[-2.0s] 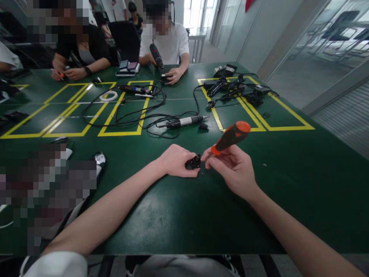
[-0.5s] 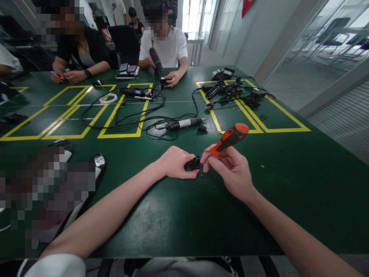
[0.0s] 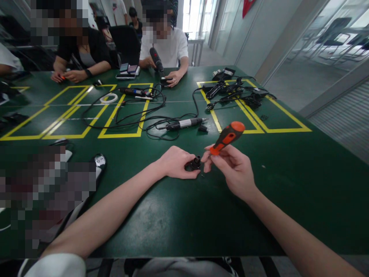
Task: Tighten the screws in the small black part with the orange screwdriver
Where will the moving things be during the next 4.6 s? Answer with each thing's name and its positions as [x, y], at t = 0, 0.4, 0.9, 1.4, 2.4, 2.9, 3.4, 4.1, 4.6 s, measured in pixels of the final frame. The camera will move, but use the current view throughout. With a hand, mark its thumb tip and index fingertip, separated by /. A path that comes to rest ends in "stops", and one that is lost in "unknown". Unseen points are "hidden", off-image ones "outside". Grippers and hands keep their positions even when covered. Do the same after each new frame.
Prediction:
right hand: [210, 155]/[206, 156] [209, 156]/[208, 160] [204, 160]/[208, 160] [205, 159]/[209, 160] stops

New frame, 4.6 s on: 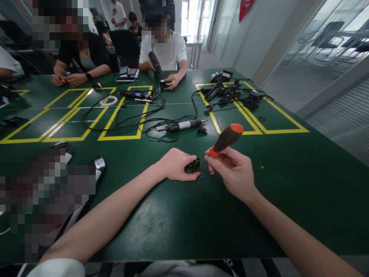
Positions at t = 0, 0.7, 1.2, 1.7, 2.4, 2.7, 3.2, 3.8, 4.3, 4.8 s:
orange and black screwdriver: [220, 144] [218, 144] [218, 144] [221, 148] [221, 147] [223, 147] [221, 144] [223, 147] [226, 148] [221, 145]
right hand: [205, 158]/[207, 155] [207, 158]/[210, 147] [206, 158]/[206, 161] [203, 161]/[210, 166] [204, 161]/[205, 163] [207, 159]/[207, 160] stops

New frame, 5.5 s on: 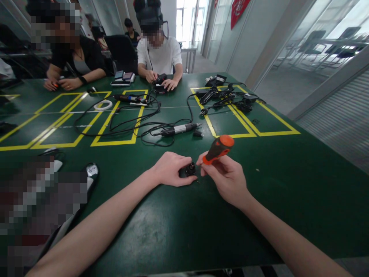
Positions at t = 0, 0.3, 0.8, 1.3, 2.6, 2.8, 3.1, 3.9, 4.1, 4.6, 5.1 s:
orange and black screwdriver: [213, 152] [216, 151] [213, 154] [216, 149] [220, 152] [218, 147] [220, 149] [217, 150] [216, 148] [216, 147] [215, 151]
right hand: [200, 163]/[202, 168] [203, 164]/[202, 163] [203, 166]/[201, 166] [204, 162]/[200, 165] [203, 162]/[204, 164] [204, 160]/[201, 164] [201, 163]/[205, 162] [200, 162]/[203, 163] stops

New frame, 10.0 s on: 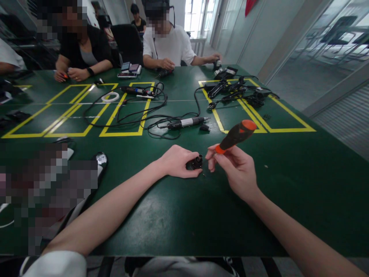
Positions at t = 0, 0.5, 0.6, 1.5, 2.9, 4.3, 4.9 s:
right hand: [212, 154]/[210, 153] [215, 149]/[208, 151] [212, 152]/[209, 151] [212, 154]/[209, 159] [206, 158]/[210, 158] [214, 152]/[215, 153] [211, 156]/[212, 154]

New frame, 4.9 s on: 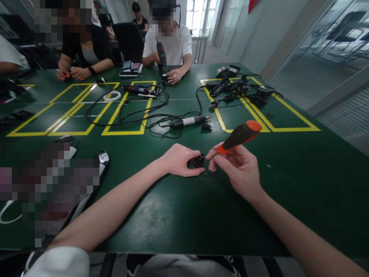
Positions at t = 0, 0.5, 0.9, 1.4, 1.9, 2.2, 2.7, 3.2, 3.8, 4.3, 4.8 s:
orange and black screwdriver: [231, 142] [248, 135] [204, 151] [228, 165] [231, 166] [234, 166] [252, 142] [249, 134] [244, 136] [240, 139] [235, 138]
small black plastic part: [197, 162] [196, 160] [195, 155] [198, 155] [199, 156] [198, 155] [192, 155] [191, 155] [193, 157] stops
left hand: [204, 170]/[194, 165] [204, 169]/[191, 165] [204, 161]/[185, 162] [208, 163]/[190, 167] [208, 166]/[189, 168] [206, 164]/[189, 166] [202, 166]/[185, 160] [194, 162]/[191, 158] [201, 166]/[187, 160] [197, 166]/[190, 161] [199, 166]/[191, 161]
right hand: [213, 155]/[214, 153] [228, 146]/[217, 146] [209, 150]/[200, 153] [204, 157]/[197, 154] [205, 155]/[200, 158] [206, 153]/[202, 156] [217, 138]/[230, 149] [237, 132]/[236, 138] [233, 135]/[232, 142] [231, 139]/[225, 147] [219, 142]/[214, 149]

